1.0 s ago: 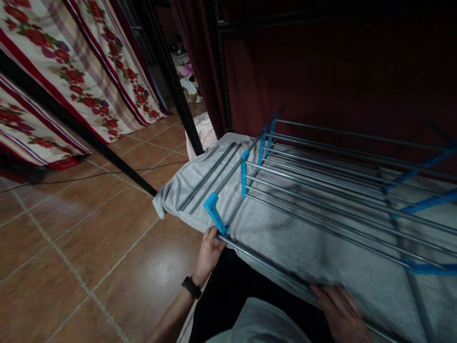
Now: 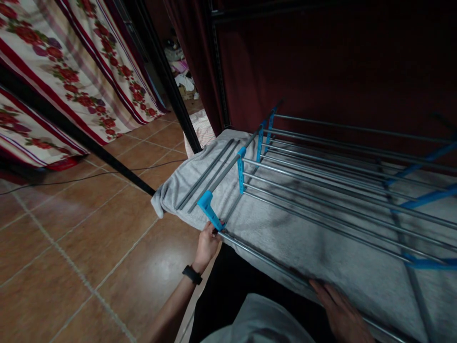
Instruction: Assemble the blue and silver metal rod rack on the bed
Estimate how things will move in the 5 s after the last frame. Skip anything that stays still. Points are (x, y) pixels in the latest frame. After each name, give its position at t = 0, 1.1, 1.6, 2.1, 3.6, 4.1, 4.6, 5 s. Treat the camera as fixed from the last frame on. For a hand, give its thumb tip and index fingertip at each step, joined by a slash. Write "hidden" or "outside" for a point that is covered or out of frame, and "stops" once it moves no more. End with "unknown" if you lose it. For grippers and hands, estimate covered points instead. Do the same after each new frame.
right hand: (334, 310)/(311, 284) (338, 307)/(314, 281) (337, 305)/(313, 282) (331, 302)/(309, 282) (327, 262)/(318, 249) (302, 223)/(296, 214) stops

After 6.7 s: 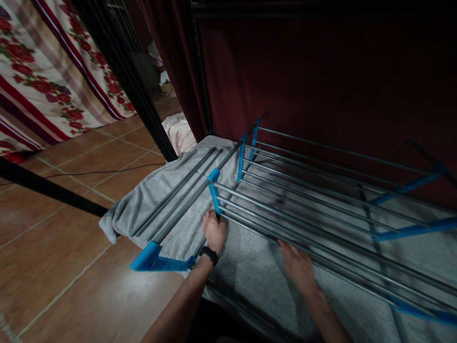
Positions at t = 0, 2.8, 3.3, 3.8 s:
blue and silver metal rod rack: (303, 222) (286, 213) (285, 208) (290, 211)
right hand: (284, 251)/(278, 241) (411, 304)/(408, 296) (410, 294)/(407, 286) (401, 294)/(397, 291)

